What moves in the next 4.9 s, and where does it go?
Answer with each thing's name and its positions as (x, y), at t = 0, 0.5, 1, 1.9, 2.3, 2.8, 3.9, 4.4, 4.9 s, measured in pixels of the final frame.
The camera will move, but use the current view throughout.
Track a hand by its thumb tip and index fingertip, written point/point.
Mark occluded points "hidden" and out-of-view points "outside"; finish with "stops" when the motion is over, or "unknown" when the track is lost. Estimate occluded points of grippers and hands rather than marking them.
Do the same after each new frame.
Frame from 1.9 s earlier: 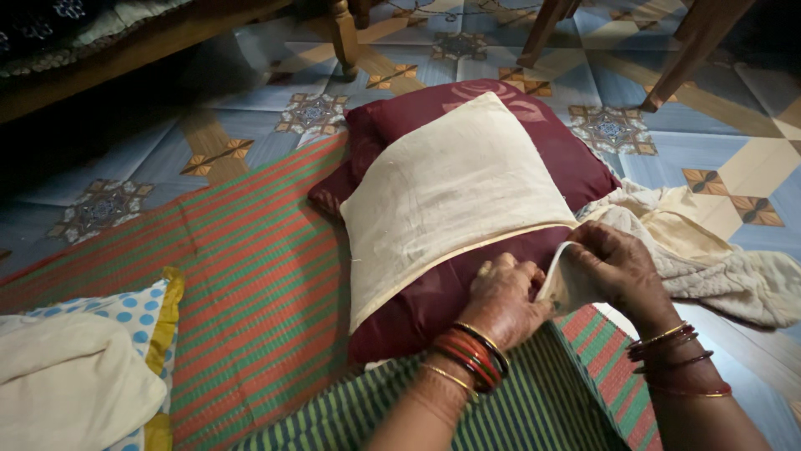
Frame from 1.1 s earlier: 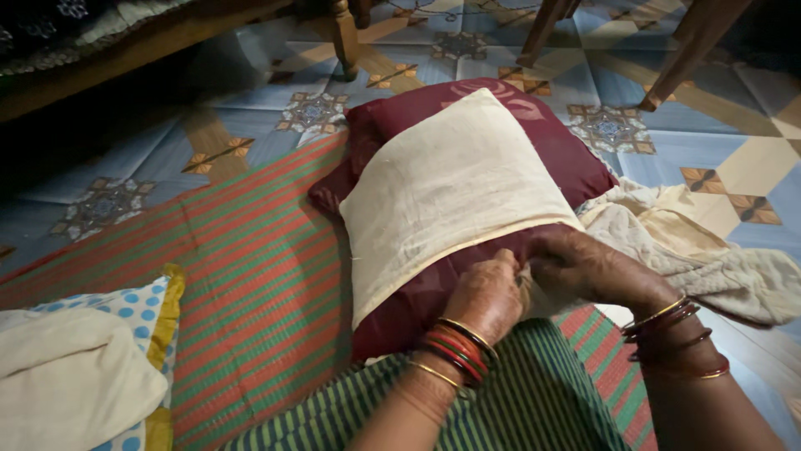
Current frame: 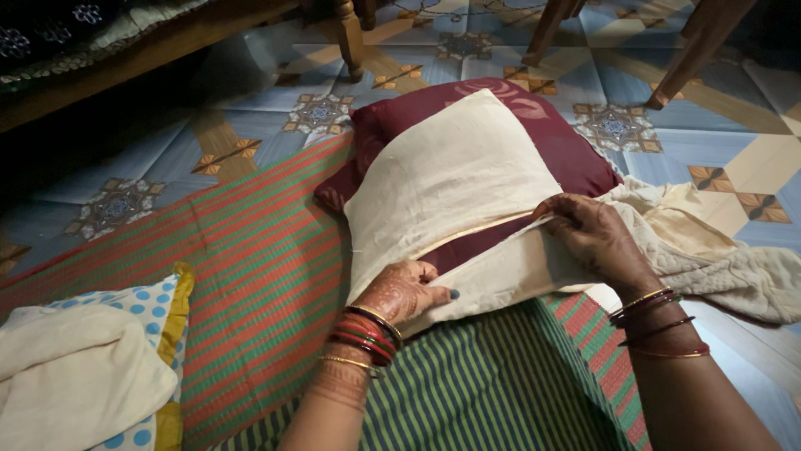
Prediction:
left hand: (452, 297)/(434, 278) (434, 293)/(418, 295) (380, 275)/(348, 267) (435, 261)/(426, 236) (452, 260)/(452, 247) (449, 282)/(447, 255) (360, 301)/(355, 288) (361, 297)/(355, 283) (363, 293)/(354, 284)
right hand: (548, 221)/(540, 216) (550, 244)/(547, 239) (562, 218)/(573, 212) (490, 286)/(470, 231) (479, 241)/(477, 217) (484, 262)/(467, 237) (419, 307)/(409, 282) (396, 346)/(382, 285) (395, 319)/(388, 271)

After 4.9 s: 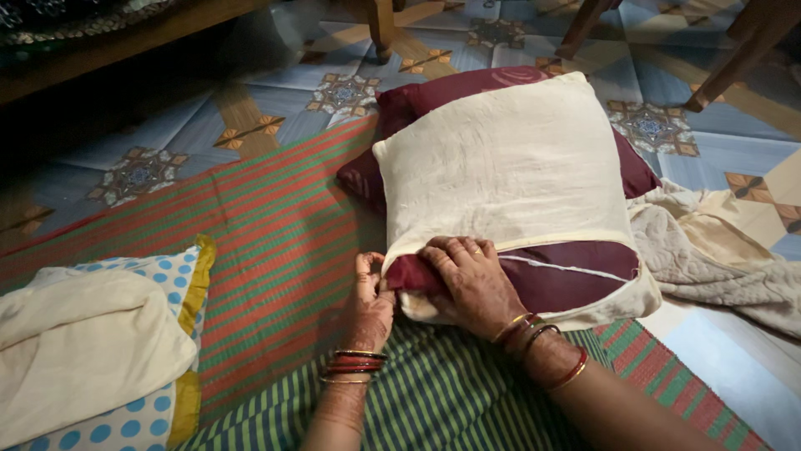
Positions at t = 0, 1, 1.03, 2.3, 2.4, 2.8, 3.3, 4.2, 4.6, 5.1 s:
left hand: (394, 270)/(385, 261) (398, 298)/(382, 254) (398, 299)/(382, 254) (397, 295)/(402, 273) (394, 294)/(400, 278) (398, 287)/(401, 267) (391, 264)/(387, 266) (425, 288)/(420, 278) (470, 306)/(461, 292) (487, 279)/(483, 272)
right hand: (429, 298)/(426, 249) (429, 328)/(424, 297) (428, 329)/(424, 299) (401, 279)/(394, 270) (401, 276)/(393, 264) (404, 264)/(406, 258) (406, 268)/(393, 225) (556, 237)/(547, 217) (531, 324)/(514, 294) (564, 301)/(553, 281)

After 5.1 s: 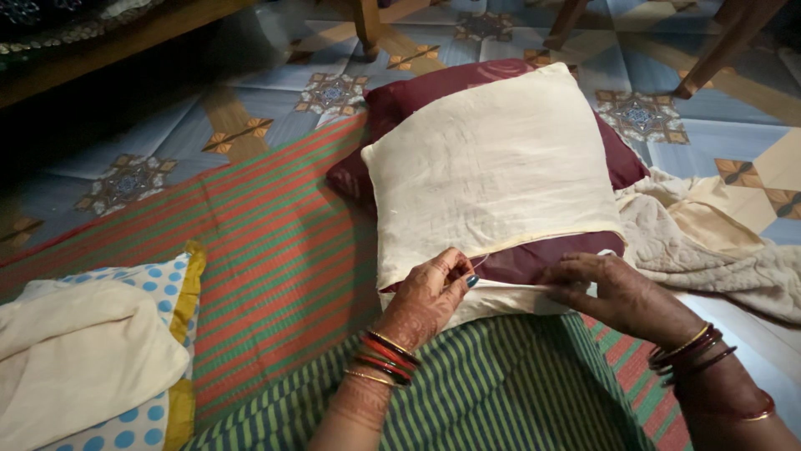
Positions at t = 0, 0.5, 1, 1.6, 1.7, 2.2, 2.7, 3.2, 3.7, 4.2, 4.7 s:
left hand: (473, 281)/(469, 273) (506, 284)/(502, 275) (495, 275)/(488, 270) (478, 258)/(474, 251) (479, 255)/(471, 247) (520, 243)/(522, 227) (525, 258)/(529, 254) (536, 262)/(531, 254) (541, 273)/(529, 250) (532, 263)/(525, 244) (541, 270)/(538, 246)
right hand: (552, 300)/(541, 280) (543, 314)/(531, 281) (629, 270)/(630, 245) (621, 263)/(612, 255) (613, 258)/(612, 256) (578, 300)/(575, 282) (561, 252)/(564, 243) (576, 257)/(575, 246) (610, 239)/(609, 228) (615, 273)/(611, 260) (602, 270)/(603, 253)

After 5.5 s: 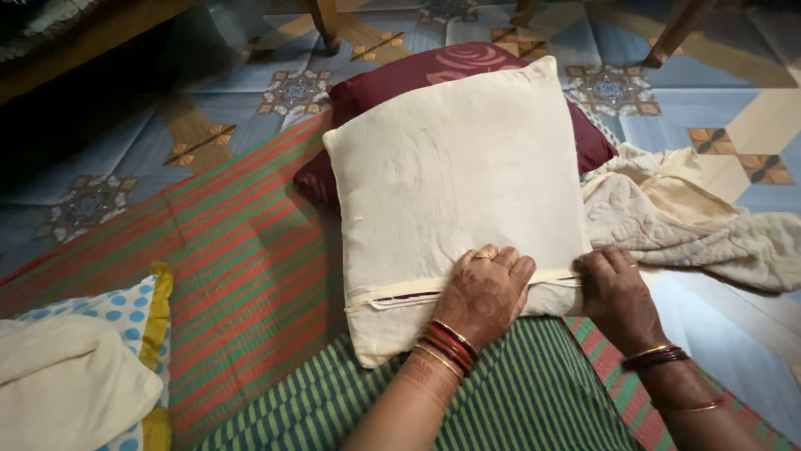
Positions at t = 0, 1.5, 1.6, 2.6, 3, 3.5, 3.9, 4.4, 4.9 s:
cushion in cream embossed cover: (462, 207) (463, 205) (464, 207) (475, 203) (511, 129) (446, 129) (466, 187) (485, 254) (480, 253)
left hand: (525, 288)/(521, 271) (368, 293)/(357, 266) (379, 295)/(372, 260) (463, 293)/(470, 220) (472, 220)/(447, 145) (429, 144)/(437, 116) (399, 193)/(411, 161) (437, 247)/(409, 197) (461, 261)/(438, 216)
right hand: (583, 275)/(579, 264) (423, 317)/(422, 308) (412, 304)/(402, 277) (590, 218)/(577, 220) (627, 74)/(609, 55) (423, 10)/outside (379, 165)/(334, 83) (426, 201)/(408, 164) (507, 166)/(513, 127)

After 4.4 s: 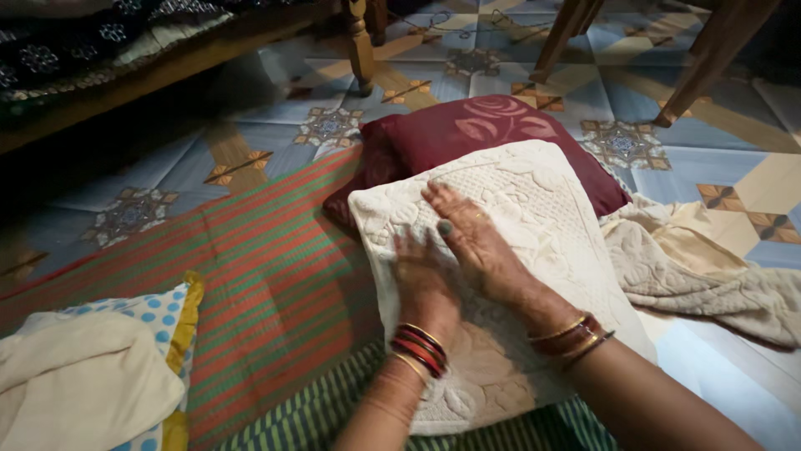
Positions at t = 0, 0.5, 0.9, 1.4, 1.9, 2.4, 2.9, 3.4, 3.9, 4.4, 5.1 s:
cushion in cream embossed cover: (494, 282) (489, 282) (487, 276) (489, 282) (483, 276) (468, 271) (410, 198) (305, 150) (135, 185) outside outside
left hand: (448, 273)/(426, 225) (472, 288)/(451, 245) (468, 294)/(448, 251) (453, 292)/(424, 253) (408, 272)/(360, 243) (454, 300)/(421, 262) (303, 261)/(289, 266) (181, 245)/(219, 215) (12, 172)/(44, 144) outside outside
right hand: (443, 229)/(429, 195) (518, 203)/(524, 168) (463, 250)/(446, 224) (555, 225)/(573, 193) (569, 239)/(604, 213) (556, 268)/(537, 269) (447, 173)/(436, 154) (316, 148)/(307, 126) (261, 138)/(254, 130) (113, 171)/(115, 91) (26, 78)/outside

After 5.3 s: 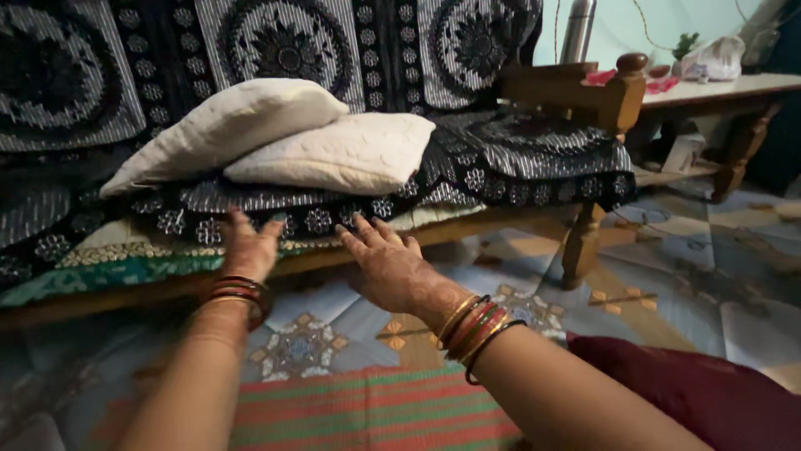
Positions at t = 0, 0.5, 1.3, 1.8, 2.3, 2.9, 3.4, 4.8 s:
large maroon pillow with rose print: (701, 407) (701, 407) (701, 407) (701, 407) (701, 407) outside outside outside
left hand: (280, 221)/(226, 205) (346, 299)/(330, 264) (457, 399)/(441, 351) outside/(617, 439) outside outside outside outside
right hand: (356, 289)/(343, 228) (380, 359)/(370, 292) outside/(536, 390) outside/(734, 434) outside outside outside outside

